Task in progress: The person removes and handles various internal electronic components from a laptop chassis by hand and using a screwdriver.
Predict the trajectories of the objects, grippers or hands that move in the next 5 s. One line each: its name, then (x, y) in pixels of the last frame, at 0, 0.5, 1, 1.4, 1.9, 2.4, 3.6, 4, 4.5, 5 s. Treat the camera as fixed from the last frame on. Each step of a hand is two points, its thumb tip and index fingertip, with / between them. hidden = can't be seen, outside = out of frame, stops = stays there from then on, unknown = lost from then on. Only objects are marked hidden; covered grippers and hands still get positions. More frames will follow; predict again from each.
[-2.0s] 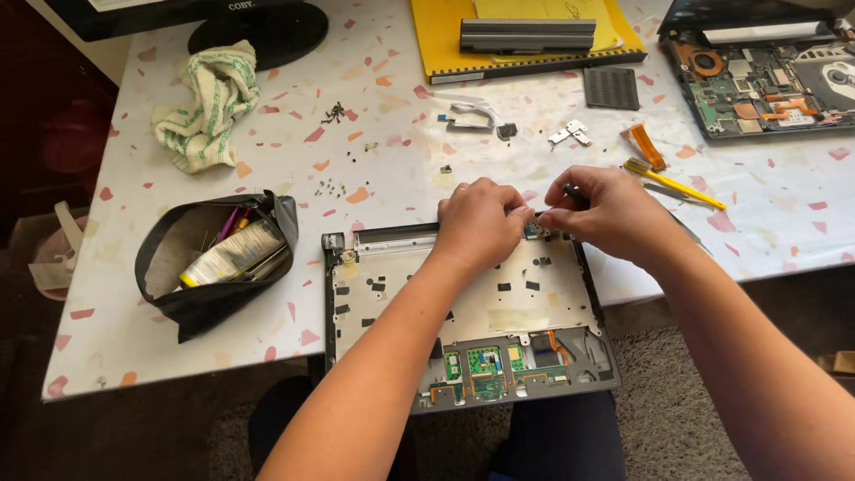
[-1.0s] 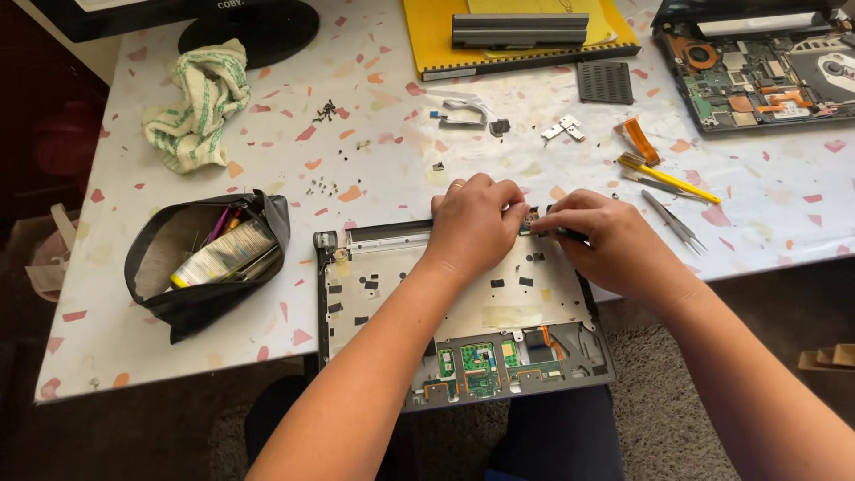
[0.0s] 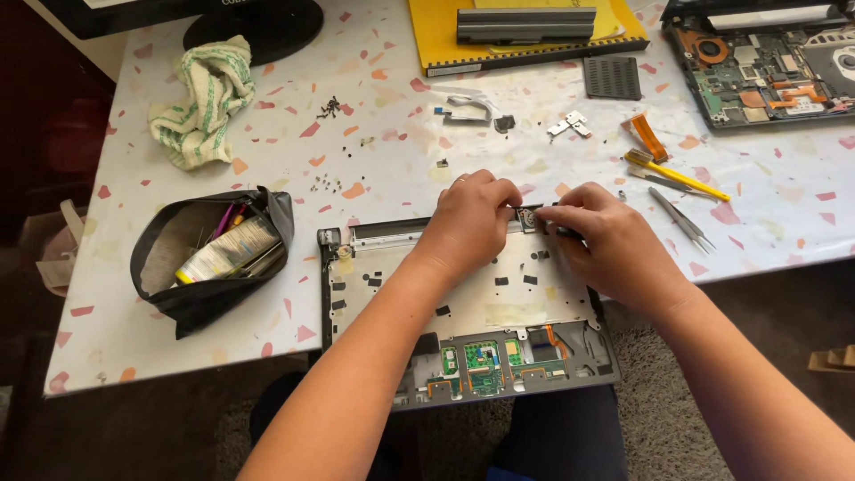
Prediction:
black precision screwdriver: (568, 232) (566, 230) (569, 217) (568, 207) (560, 205) (575, 189) (565, 182) (566, 185) (556, 220) (558, 213)
right hand: (561, 230)/(540, 213) (546, 227)/(535, 210) (548, 221)/(540, 209) (542, 221)/(534, 209) (542, 225)/(538, 214) (549, 213)/(541, 211) (538, 219)/(544, 211) (543, 217)/(542, 208) (536, 227)/(535, 214) (540, 228)/(541, 221)

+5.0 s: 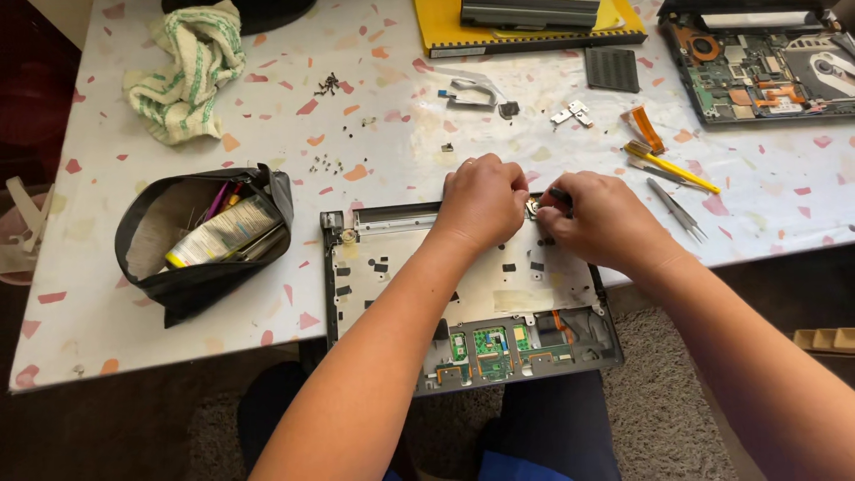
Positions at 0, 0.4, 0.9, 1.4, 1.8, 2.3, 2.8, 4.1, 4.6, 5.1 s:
black precision screwdriver: (562, 199) (561, 207) (568, 202) (570, 210) (570, 210) (571, 204) (568, 201) (570, 193) (567, 198) (579, 193)
left hand: (521, 191)/(521, 195) (522, 190)/(521, 195) (521, 190)/(524, 194) (522, 191)/(522, 196) (521, 188)/(523, 194) (520, 185)/(522, 193) (523, 187)/(524, 196) (518, 188)/(524, 190) (518, 187)/(524, 190) (533, 196)/(538, 182)
right hand: (545, 213)/(545, 207) (551, 212)/(551, 209) (555, 210)/(556, 211) (552, 213)/(555, 210) (555, 209)/(555, 207) (557, 207)/(558, 207) (558, 205)/(559, 206) (564, 203)/(567, 208) (557, 205)/(560, 210) (568, 200)/(568, 203)

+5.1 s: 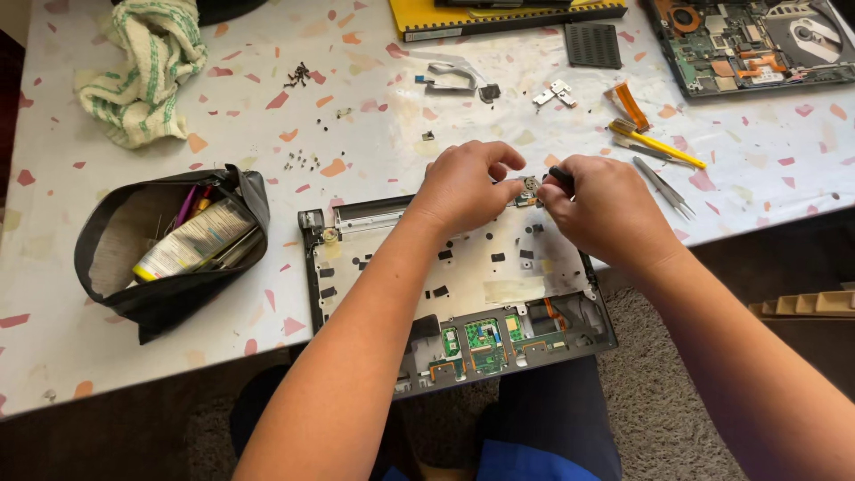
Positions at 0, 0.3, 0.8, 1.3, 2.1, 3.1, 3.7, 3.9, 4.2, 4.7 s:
small metal power-button bracket: (528, 191) (523, 183) (525, 147) (546, 170) (533, 179) (527, 193) stops
black precision screwdriver: (562, 178) (552, 180) (588, 172) (604, 177) (598, 181) (567, 201) (559, 203) stops
left hand: (516, 183)/(520, 168) (512, 171)/(511, 175) (508, 139)/(514, 146) (519, 163)/(525, 174) (515, 164)/(522, 177) (491, 166)/(501, 161) (494, 179)/(506, 176) (494, 182)/(507, 180) (493, 182)/(506, 181) (491, 186)/(510, 194)
right hand: (551, 186)/(551, 189) (541, 183)/(542, 185) (537, 170)/(538, 156) (551, 172)/(551, 145) (564, 186)/(559, 176) (546, 195)/(546, 190) (540, 199)/(542, 196) stops

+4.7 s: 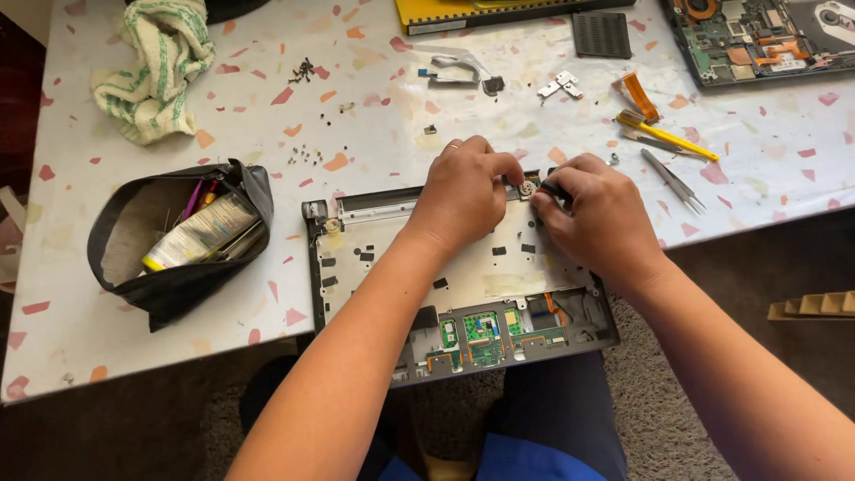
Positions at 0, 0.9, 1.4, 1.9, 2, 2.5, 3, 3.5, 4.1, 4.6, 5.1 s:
black precision screwdriver: (558, 195) (563, 198) (565, 198) (580, 201) (582, 206) (573, 206) (576, 202) (562, 208) (564, 207) (559, 214) (580, 207)
left hand: (495, 179)/(514, 187) (496, 179)/(515, 186) (492, 176)/(518, 175) (495, 175)/(517, 187) (496, 175)/(515, 188) (502, 178)/(525, 183) (506, 183)/(528, 186) (493, 200)/(525, 182) (488, 217)/(528, 177) (496, 208)/(532, 174) (498, 215)/(532, 177)
right hand: (543, 192)/(546, 192) (541, 192)/(538, 181) (546, 193)/(539, 182) (566, 194)/(549, 182) (571, 199)/(549, 184) (573, 211)/(545, 198) (570, 205)/(544, 183) (572, 212)/(536, 184) (571, 216)/(541, 182) (574, 220)/(534, 186) (589, 219)/(549, 184)

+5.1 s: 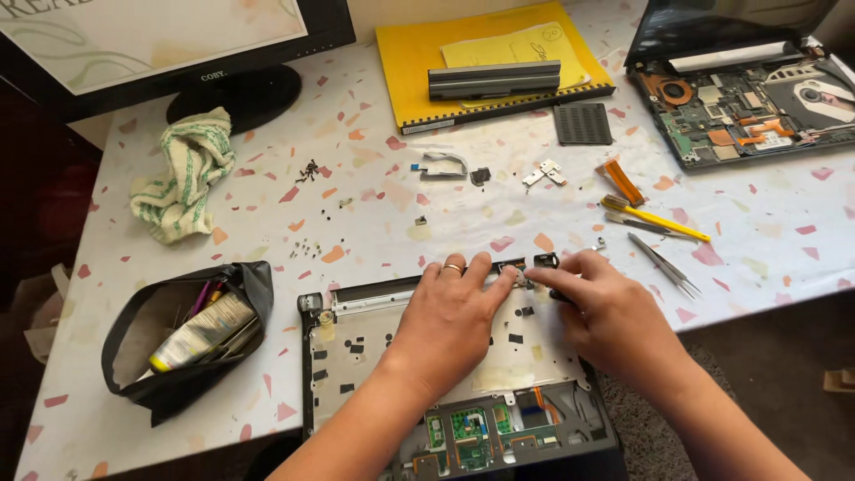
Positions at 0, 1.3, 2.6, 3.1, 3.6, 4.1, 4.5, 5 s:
black precision screwdriver: (560, 295) (566, 315) (553, 309) (607, 272) (670, 251) stops
left hand: (479, 305)/(510, 268) (484, 303)/(514, 271) (515, 270)/(499, 264) (512, 272)/(500, 266) (512, 271)/(502, 266) (481, 261)/(500, 253) (475, 299)/(511, 280) (487, 305)/(510, 295)
right hand: (570, 306)/(528, 273) (580, 318)/(536, 286) (562, 318)/(521, 285) (599, 289)/(584, 261) (670, 235)/(638, 238) (666, 233)/(635, 238) stops

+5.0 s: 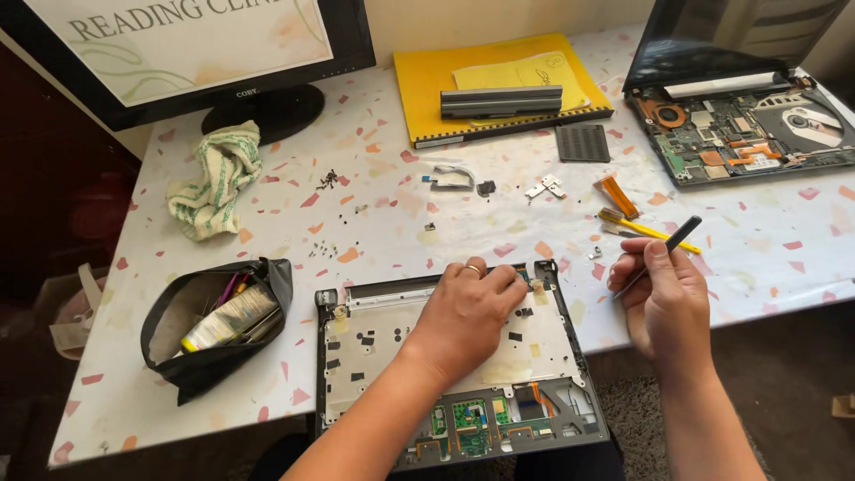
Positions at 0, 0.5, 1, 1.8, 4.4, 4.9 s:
laptop top case with silver plate: (457, 359) (457, 359) (457, 359) (457, 359) (437, 408) (436, 415)
black precision screwdriver: (660, 255) (656, 257) (548, 283) (534, 279) hidden hidden
left hand: (492, 302)/(514, 294) (530, 333)/(518, 282) (523, 328)/(517, 281) (517, 327)/(515, 284) (532, 328)/(497, 342) (540, 335)/(512, 347)
right hand: (656, 241)/(628, 244) (650, 246)/(623, 247) (562, 287)/(521, 267) (541, 286)/(505, 270) unknown

